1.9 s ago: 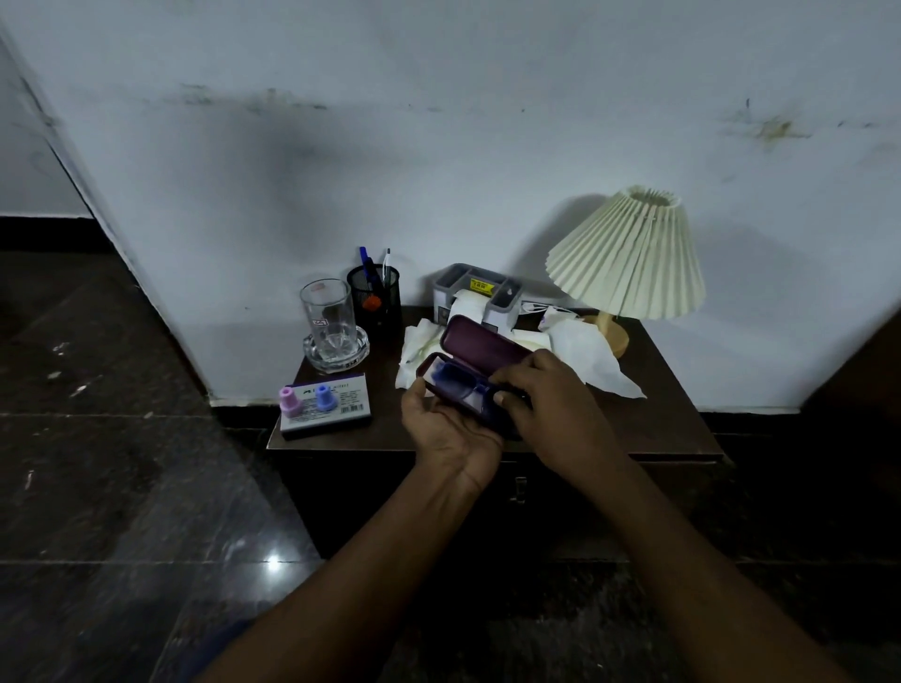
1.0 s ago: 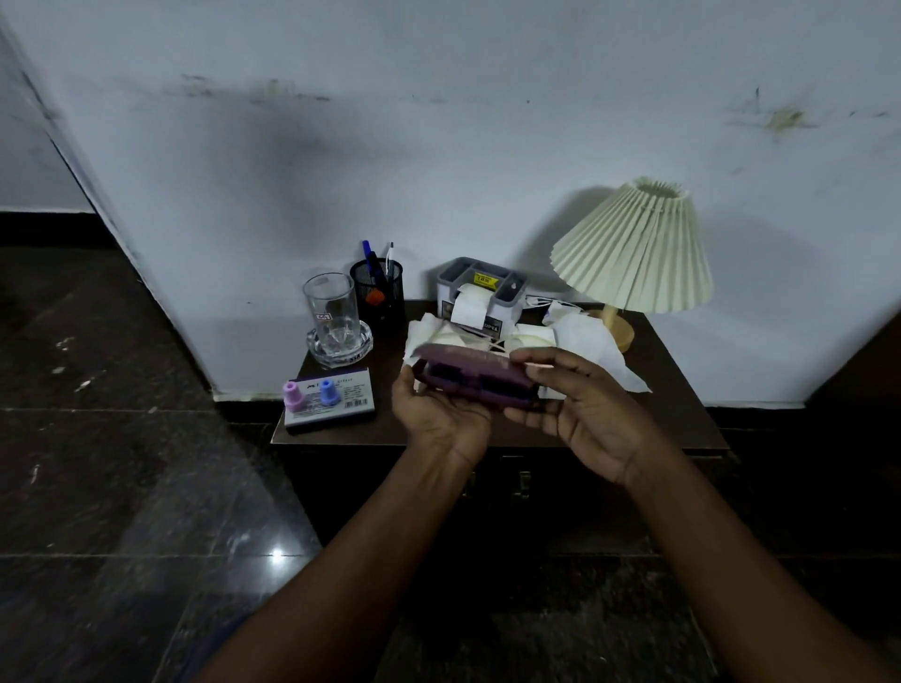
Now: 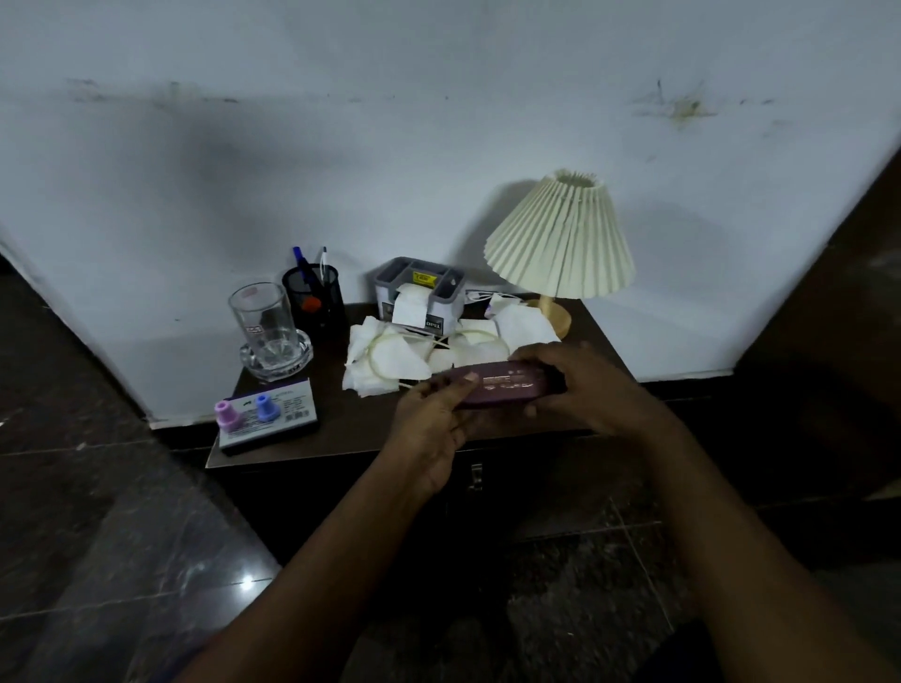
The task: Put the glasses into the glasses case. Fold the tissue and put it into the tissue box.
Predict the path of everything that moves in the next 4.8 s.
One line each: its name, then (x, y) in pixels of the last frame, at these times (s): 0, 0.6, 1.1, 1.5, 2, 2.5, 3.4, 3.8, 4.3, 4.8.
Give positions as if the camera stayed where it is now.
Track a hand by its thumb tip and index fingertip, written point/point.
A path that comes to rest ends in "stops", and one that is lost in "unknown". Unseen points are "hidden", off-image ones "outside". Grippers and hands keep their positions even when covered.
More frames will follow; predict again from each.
maroon glasses case: (497, 383) (578, 392) (583, 386) stops
white light bulb: hidden (505, 388) (414, 403) (330, 418) (334, 411) stops
coiled white cable: (427, 355) (427, 355) (427, 355) (427, 355) (401, 356) (397, 326) (466, 262) (444, 240) (317, 362) (317, 400)
large white tissue: (386, 356) (386, 356) (386, 356) (386, 356) (386, 356) (386, 356) (394, 361) (347, 300) (232, 199) (342, 327)
left hand: (475, 379)/(468, 373) (370, 344)/(374, 342) (303, 337)/(314, 333) (252, 357)/(275, 349) (321, 343)/(331, 339) (322, 334)/(330, 330) (392, 362)/(364, 341) (352, 297)/(347, 292) (241, 210)/(236, 207) (340, 340)/(333, 328)
right hand: (527, 412)/(514, 360) (584, 415)/(583, 362) (489, 383)/(493, 358) (329, 430)/(335, 410) (451, 389)/(449, 371) (454, 353)/(446, 352) (540, 276)/(534, 278) (521, 268)/(512, 271) (389, 366)/(378, 363) (441, 338)/(426, 321)

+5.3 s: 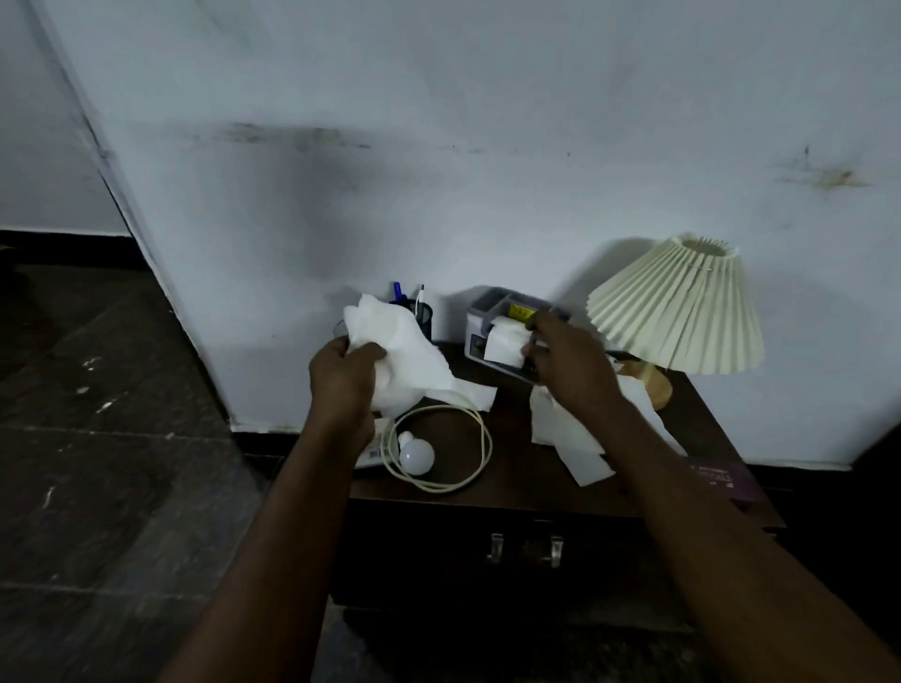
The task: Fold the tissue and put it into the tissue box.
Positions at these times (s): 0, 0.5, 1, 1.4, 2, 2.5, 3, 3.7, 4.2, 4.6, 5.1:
large white tissue: (397, 353) (413, 366) (436, 377) (476, 376) (517, 375) (520, 378) (520, 381) (526, 377) (518, 377) (531, 378) (539, 383)
grey plastic tissue box: (514, 332) (556, 479) (500, 450) (523, 457) stops
bunch of small tissue strips: (507, 342) (555, 492) (501, 465) (508, 469) stops
left hand: (379, 350)/(373, 336) (398, 358)/(397, 347) (421, 368)/(417, 352) (473, 369)/(470, 353) (498, 350)/(496, 343) (503, 351)/(496, 354) (511, 344)/(504, 362) (483, 361)/(462, 343) (506, 351)/(474, 324) (527, 354)/(513, 336) (513, 348)/(508, 311)
right hand: (530, 353)/(531, 333) (582, 498)/(574, 469) (542, 471)/(522, 428) (487, 375)/(494, 365) (574, 353)/(529, 359) (494, 411)/(508, 347) (522, 371)/(520, 349) (559, 375)/(542, 360) (568, 355)/(560, 350) (540, 368)/(589, 307) (570, 359)/(593, 322)

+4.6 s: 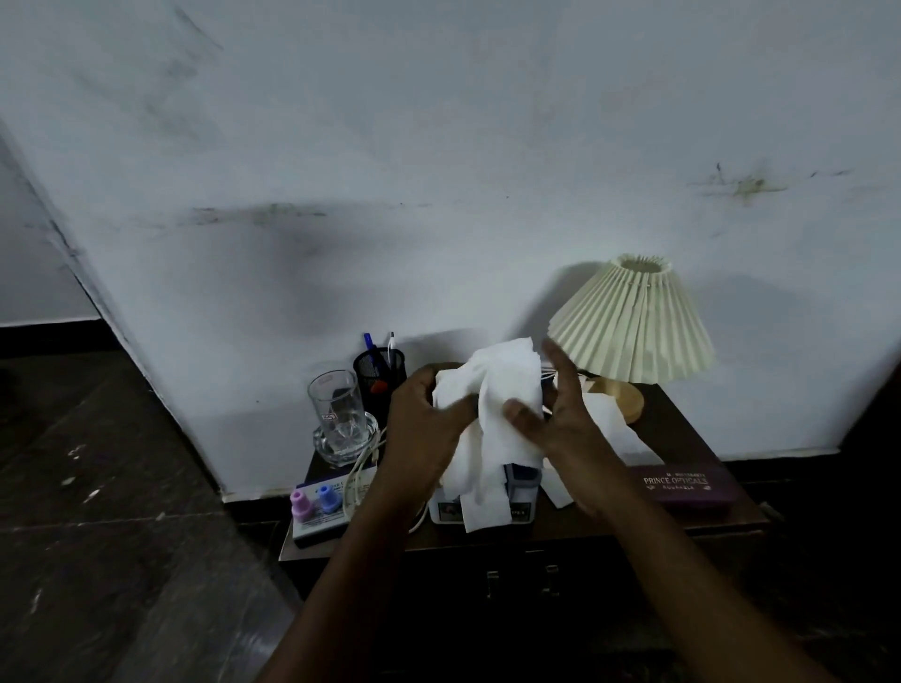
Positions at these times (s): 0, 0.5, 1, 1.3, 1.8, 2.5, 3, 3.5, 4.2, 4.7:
large white tissue: (490, 413) (500, 415) (513, 404) (510, 429) (504, 412) (511, 415) (489, 378) (484, 387) (480, 392) (483, 404)
left hand: (487, 389)/(472, 373) (474, 385)/(464, 351) (473, 384)/(451, 368) (480, 397)/(483, 393) (472, 419)/(467, 376) (481, 416)/(484, 406) (470, 409)/(469, 385) (467, 423)/(464, 395) (464, 427)/(464, 400) (464, 432)/(464, 394)
right hand: (496, 402)/(538, 337) (528, 388)/(546, 350) (535, 390)/(535, 370) (527, 401)/(522, 386) (535, 419)/(530, 377) (574, 361)/(547, 361) (489, 374)/(493, 358) (488, 421)/(499, 413) (486, 430)/(484, 411) (495, 428)/(492, 409)

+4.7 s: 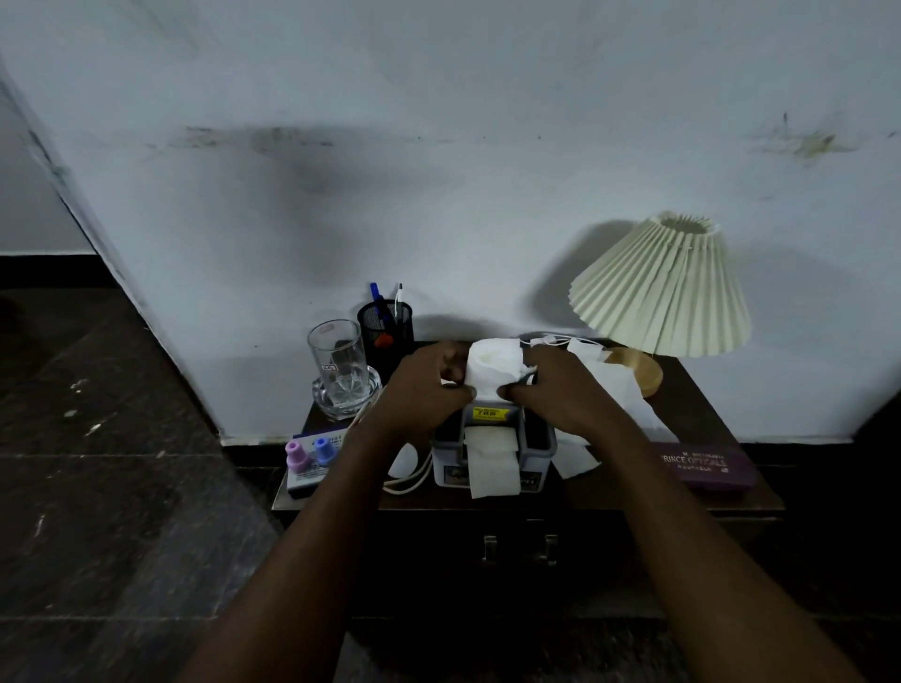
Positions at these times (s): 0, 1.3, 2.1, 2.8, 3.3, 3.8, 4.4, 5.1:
large white tissue: (626, 399) (626, 399) (624, 401) (630, 380) (620, 372) (558, 403) (544, 391) (540, 401)
left hand: (471, 394)/(474, 354) (474, 390)/(468, 377) (494, 365)/(492, 365) (490, 357)/(476, 348) (466, 324)/(482, 316) (507, 336)/(521, 335) (481, 342)/(499, 323) (490, 385)/(480, 310)
right hand: (505, 392)/(503, 372) (536, 417)/(536, 439) (597, 365)/(593, 362) (593, 400)/(594, 403) (631, 344)/(631, 341) (604, 324)/(562, 329) (569, 359)/(556, 330) (554, 381)/(551, 344)

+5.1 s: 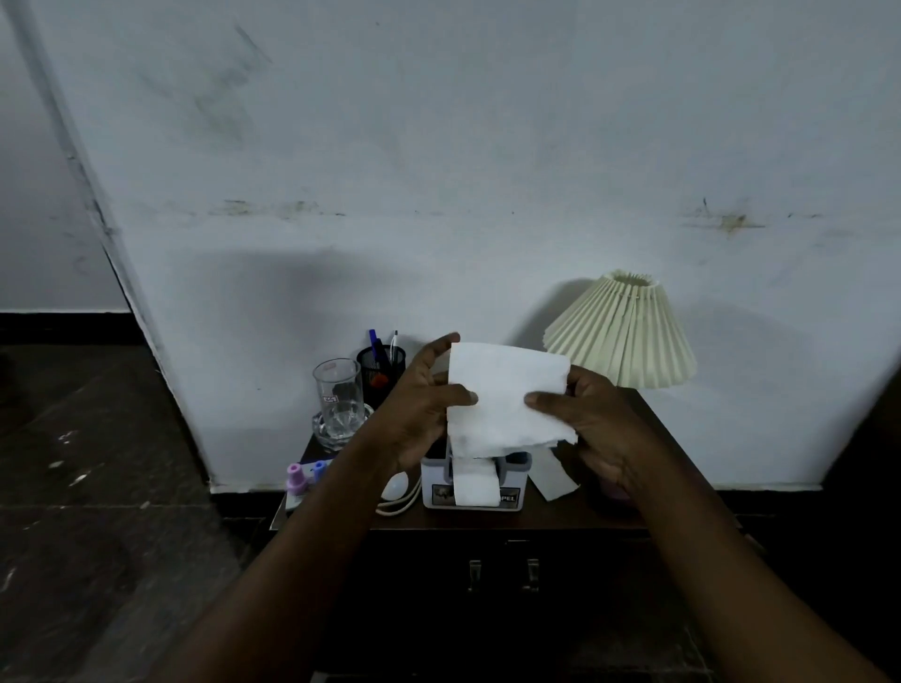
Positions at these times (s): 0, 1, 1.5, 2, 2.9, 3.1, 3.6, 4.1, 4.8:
large white tissue: (510, 399) (507, 358) (503, 392) (521, 373) (565, 397) (565, 428) (548, 476) stops
bunch of small tissue strips: (476, 480) (476, 480) (476, 480) (476, 480) (477, 435) (468, 393) (495, 394) (500, 398) (510, 385)
small white tissue strip: hidden hidden hidden hidden hidden hidden hidden (487, 446) outside
left hand: (474, 404)/(465, 343) (471, 384)/(462, 354) (479, 389)/(483, 387) (457, 381)/(458, 382) (462, 416)/(461, 413) (437, 376)/(440, 379) (472, 389)/(482, 394) (482, 387)/(492, 405) (522, 398)/(517, 403)
right hand: (527, 400)/(525, 372) (560, 347)/(524, 359) (507, 388)/(511, 359) (528, 380)/(530, 364) (577, 389)/(570, 382) (587, 417)/(584, 404) (501, 387)/(494, 375) (523, 403)/(519, 399) (532, 400)/(526, 392)

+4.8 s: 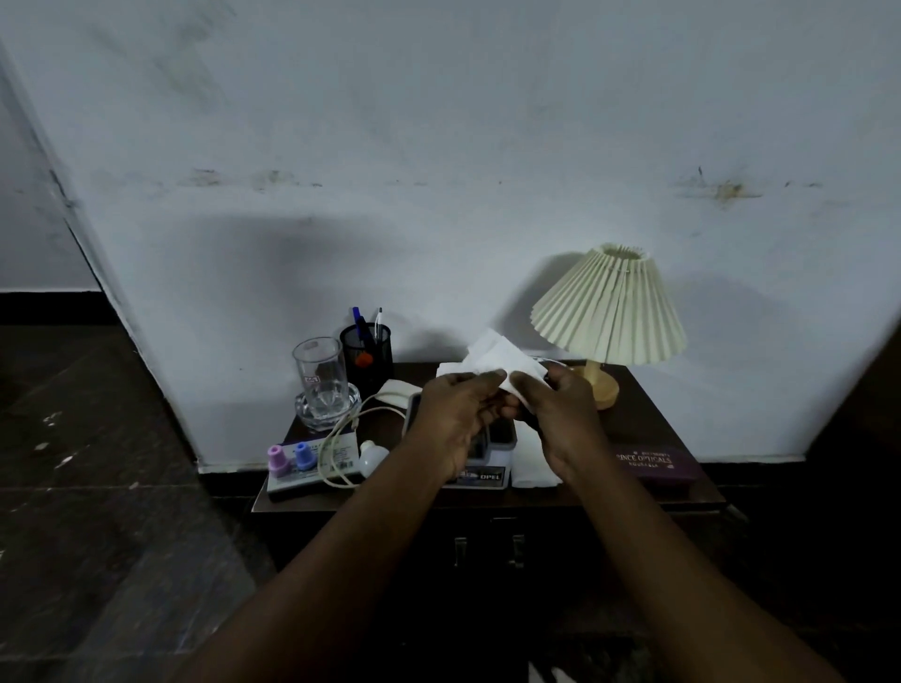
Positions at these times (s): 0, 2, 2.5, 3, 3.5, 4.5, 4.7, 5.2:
bunch of small tissue strips: (494, 363) (503, 401) (491, 405) (458, 395) (457, 422) (444, 399) (446, 404) (435, 389)
small white tissue strip: (549, 675) (549, 675) (501, 648) (464, 627) (477, 424) hidden hidden hidden
small white tissue scrap: hidden (545, 378) (545, 378) (545, 378) (543, 371) (540, 362) (528, 360) (477, 354)
left hand: (506, 377)/(502, 382) (479, 372)/(470, 338) (469, 381)/(466, 352) (441, 371)/(431, 357) (443, 402)/(464, 396) (433, 379)/(428, 348) (433, 382)/(431, 356) (426, 373)/(427, 359)

